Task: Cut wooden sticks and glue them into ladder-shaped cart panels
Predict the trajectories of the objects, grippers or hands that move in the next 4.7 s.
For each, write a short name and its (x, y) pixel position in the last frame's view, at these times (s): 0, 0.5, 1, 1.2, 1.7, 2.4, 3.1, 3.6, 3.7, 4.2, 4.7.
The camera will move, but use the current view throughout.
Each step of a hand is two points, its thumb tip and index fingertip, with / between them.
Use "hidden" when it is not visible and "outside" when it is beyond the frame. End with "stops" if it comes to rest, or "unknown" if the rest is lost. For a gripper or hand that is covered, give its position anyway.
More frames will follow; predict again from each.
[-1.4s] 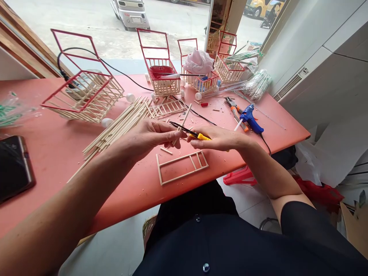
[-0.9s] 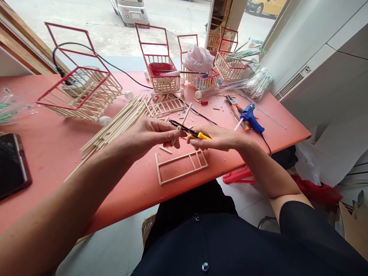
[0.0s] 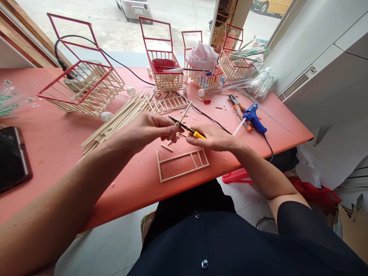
yellow-handled cutters: (190, 130) (188, 128) (186, 126) (187, 129) (188, 128) (189, 125) (190, 124) (191, 123) (191, 123) stops
thin wooden stick: (183, 117) (181, 113) (179, 111) (179, 114) (182, 113) (183, 110) (186, 109) (186, 106) stops
left hand: (189, 132)/(179, 139) (186, 129)/(175, 136) (182, 126)/(174, 132) (183, 128)/(173, 136) (186, 128)/(179, 133) (189, 124)/(174, 133) (189, 124)/(177, 134) (189, 122)/(181, 127) (189, 123)/(183, 126) (189, 121)/(182, 125) (177, 114)/(174, 124)
right hand: (182, 140)/(193, 141) (178, 137)/(187, 139) (177, 137)/(180, 136) (177, 136)/(184, 137) (177, 137)/(190, 137) (181, 130)/(193, 134) (187, 129)/(197, 131) (180, 128)/(192, 130) (179, 128)/(191, 129) (178, 126)/(191, 129) (176, 125)/(187, 131)

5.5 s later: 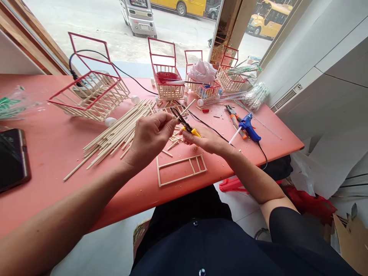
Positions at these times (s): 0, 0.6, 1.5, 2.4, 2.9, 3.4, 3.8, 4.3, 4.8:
yellow-handled cutters: (187, 126) (188, 127) (189, 130) (190, 130) (189, 129) (189, 128) (190, 130) (191, 132) (195, 123)
thin wooden stick: (185, 110) (185, 111) (186, 116) (187, 114) (187, 114) (186, 113) (187, 115) (189, 117) (180, 132)
left hand: (178, 121)/(173, 133) (183, 123)/(179, 129) (190, 125)/(178, 133) (190, 125)/(180, 132) (185, 123)/(180, 133) (191, 123)/(182, 132) (192, 125)/(182, 133) (192, 125)/(184, 134) (191, 126)/(185, 132)
right hand: (176, 133)/(182, 139) (177, 131)/(184, 136) (178, 135)/(191, 140) (178, 133)/(192, 137) (178, 134)/(189, 136) (178, 134)/(187, 137) (178, 135)/(191, 138) (179, 137)/(194, 139) (185, 127)/(192, 136)

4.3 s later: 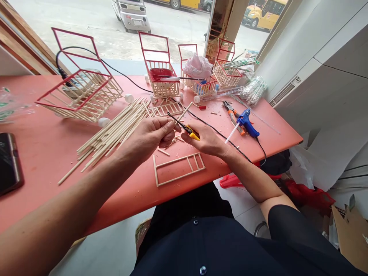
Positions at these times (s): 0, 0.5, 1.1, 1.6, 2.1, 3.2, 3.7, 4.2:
yellow-handled cutters: (187, 130) (191, 120) (189, 123) (187, 126) (186, 127) stops
thin wooden stick: (183, 113) (175, 130) hidden hidden hidden hidden (164, 169) hidden
short wooden stick: hidden (174, 130) (179, 155) (182, 171) hidden (182, 167) stops
left hand: (187, 122)/(180, 132) (186, 124)/(181, 130) (190, 165)/(180, 169) (183, 164)/(172, 175) unknown
right hand: (175, 135)/(191, 137) (180, 124)/(189, 134) (177, 125)/(190, 133) (175, 131)/(188, 135) (173, 132)/(189, 135) stops

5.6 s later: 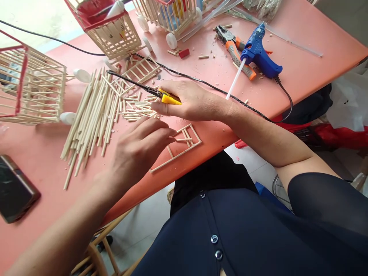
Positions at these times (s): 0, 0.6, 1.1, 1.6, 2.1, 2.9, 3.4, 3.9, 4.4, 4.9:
yellow-handled cutters: (156, 93) (157, 93) (156, 94) (157, 94) (157, 94) (159, 88) (170, 60) (173, 52) (166, 66) (167, 73)
thin wooden stick: (183, 140) (179, 140) (170, 149) stops
short wooden stick: (171, 152) (171, 152) (171, 152) (171, 152) (160, 153) hidden hidden hidden (152, 93) (166, 107)
small wooden stick piece: hidden hidden hidden hidden hidden hidden hidden hidden (154, 84) (166, 94)
left hand: (173, 137)/(176, 138) (169, 139)/(175, 141) (157, 149)/(166, 153) (146, 151)/(160, 152) (154, 154)/(165, 156) (157, 156)/(164, 158) (139, 127)/(146, 128) (155, 102)/(159, 111) (163, 96)/(161, 102) (175, 106)/(177, 112)
right hand: (138, 103)/(168, 104) (140, 103)/(169, 104) (137, 105)/(169, 103) (140, 103)/(166, 105) (141, 106)/(169, 103) (140, 101)/(169, 102) (140, 58)/(170, 86) (142, 43)/(170, 78) (138, 85)/(168, 90) (147, 97)/(167, 91)

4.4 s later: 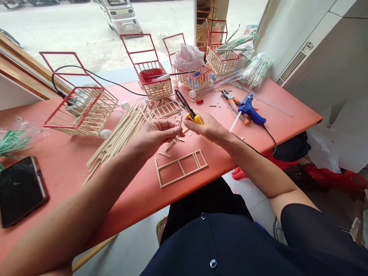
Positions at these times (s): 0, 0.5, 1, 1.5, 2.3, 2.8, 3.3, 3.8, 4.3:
yellow-handled cutters: (191, 113) (191, 116) (192, 112) (194, 121) (194, 127) stops
short wooden stick: (180, 126) (187, 136) (184, 133) (168, 120) (174, 126) stops
small wooden stick piece: (181, 121) (188, 128) (184, 125) (171, 114) (178, 121) stops
left hand: (187, 129)/(181, 132) (194, 137)/(192, 140) (191, 131)/(189, 134) (178, 124)/(176, 127) (182, 133)/(182, 134) (183, 133)/(182, 132) (183, 132)/(182, 129) (183, 132)/(181, 134) (183, 131)/(182, 128)
right hand: (174, 122)/(187, 125) (175, 128)/(186, 126) (177, 117)/(186, 122) (181, 132)/(192, 134) (180, 136)/(198, 138) (181, 134)/(198, 137) (182, 134)/(194, 136) (183, 134)/(195, 136) (182, 135)/(198, 135)

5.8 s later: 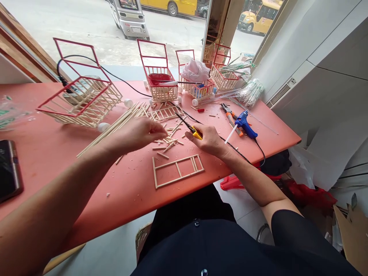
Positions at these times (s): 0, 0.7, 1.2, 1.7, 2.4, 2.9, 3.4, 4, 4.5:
left hand: (170, 138)/(166, 141) (186, 129)/(181, 135) (185, 130)/(181, 136) (186, 128)/(181, 136) (185, 127)/(183, 135) (184, 127)/(184, 135) (184, 127)/(183, 136) (185, 128)/(183, 137) (191, 128)/(181, 138)
right hand: (179, 133)/(197, 138) (179, 137)/(191, 138) (180, 139)/(188, 143) (181, 139)/(187, 138) (182, 139)/(185, 137) (181, 139)/(191, 140) (180, 139)/(198, 139) (182, 139)/(191, 138) (182, 138)/(187, 143)

